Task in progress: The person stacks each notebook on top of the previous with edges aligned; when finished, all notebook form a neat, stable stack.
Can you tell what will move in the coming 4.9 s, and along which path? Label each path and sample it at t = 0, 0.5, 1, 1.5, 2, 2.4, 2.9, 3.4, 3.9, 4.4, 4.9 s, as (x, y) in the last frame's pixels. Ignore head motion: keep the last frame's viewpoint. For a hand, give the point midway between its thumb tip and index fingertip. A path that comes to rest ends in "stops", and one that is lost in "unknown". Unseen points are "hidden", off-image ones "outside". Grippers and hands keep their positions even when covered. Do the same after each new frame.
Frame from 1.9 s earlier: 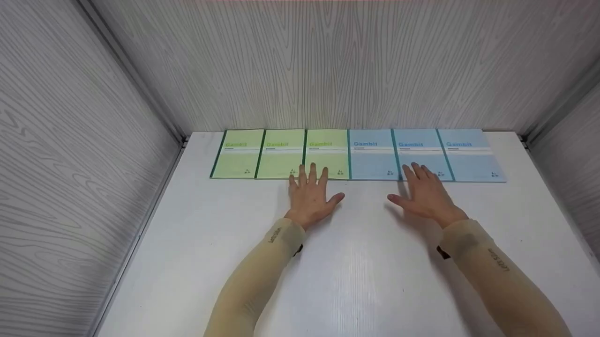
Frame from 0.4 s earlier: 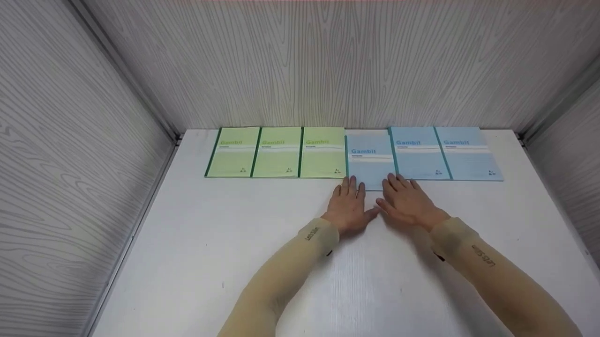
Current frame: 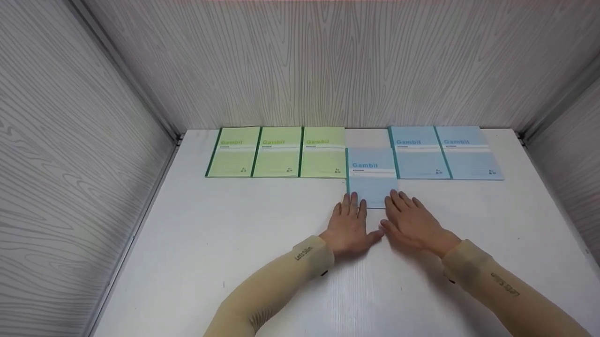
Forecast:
blue notebook: (372, 177) (373, 184) (375, 186) (376, 183) (368, 174) (362, 168) (341, 155) (326, 148) stops
left hand: (369, 211) (360, 199) (350, 189) (351, 186) (343, 177) (334, 173) (313, 161) (300, 153) (296, 159) stops
right hand: (380, 206) (392, 197) (394, 193) (393, 194) (383, 190) (378, 185) (359, 164) (343, 154) (336, 157) stops

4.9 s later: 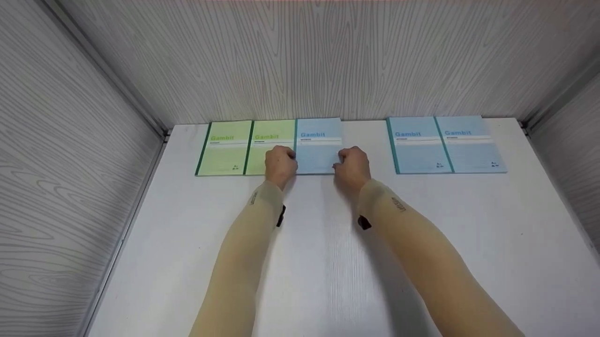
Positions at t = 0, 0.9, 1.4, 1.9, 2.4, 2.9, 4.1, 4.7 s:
blue notebook: (419, 144) (419, 144) (418, 144) (419, 164) (421, 180) (421, 179) (399, 164) (323, 142)
left hand: (291, 155) (392, 170) (410, 178) (416, 204) (417, 221) (408, 191) (372, 170) (296, 148)
right hand: (333, 155) (413, 165) (420, 175) (423, 197) (428, 212) (441, 193) (419, 176) (342, 148)

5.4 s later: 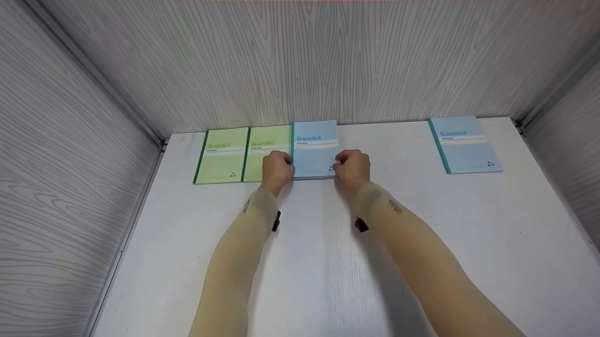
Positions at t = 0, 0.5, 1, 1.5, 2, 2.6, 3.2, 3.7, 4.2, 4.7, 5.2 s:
blue notebook: (465, 144) (465, 144) (465, 144) (465, 144) (465, 144) (464, 146) (464, 162) (464, 160) (462, 161) (471, 159) (449, 158)
left hand: (289, 159) (288, 161) (292, 159) (355, 160) (443, 179) (460, 186) (462, 200) (461, 176) (449, 173) (449, 170) (417, 167)
right hand: (331, 159) (331, 160) (337, 158) (409, 148) (468, 165) (471, 173) (477, 182) (486, 175) (483, 177) (491, 168) (475, 168)

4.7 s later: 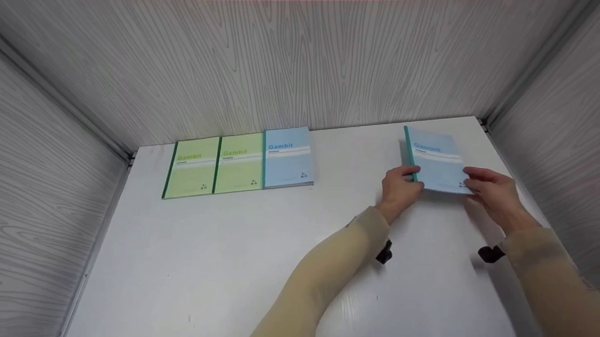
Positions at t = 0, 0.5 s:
blue notebook: (438, 160) (417, 161)
left hand: (417, 172) (386, 170)
right hand: (457, 168) (441, 168)

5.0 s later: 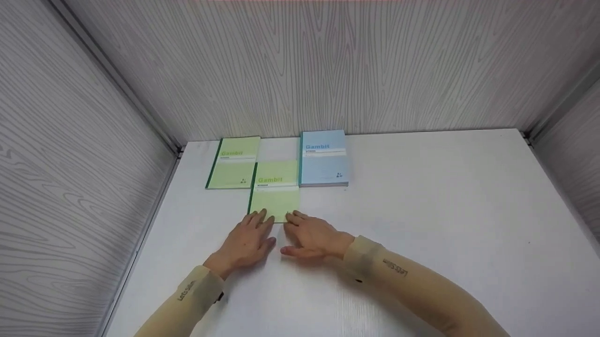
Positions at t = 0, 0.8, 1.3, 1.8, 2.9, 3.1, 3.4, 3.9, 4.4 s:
green notebook: (276, 191) (275, 194) (267, 189) (278, 170) (327, 154) stops
left hand: (271, 222) (248, 201) (240, 191) (250, 180) (300, 164) (298, 165) (298, 166) (262, 165) (220, 172)
right hand: (279, 228) (287, 209) (283, 208) (296, 184) (344, 166) (342, 167) (342, 168) (329, 160) (277, 174)

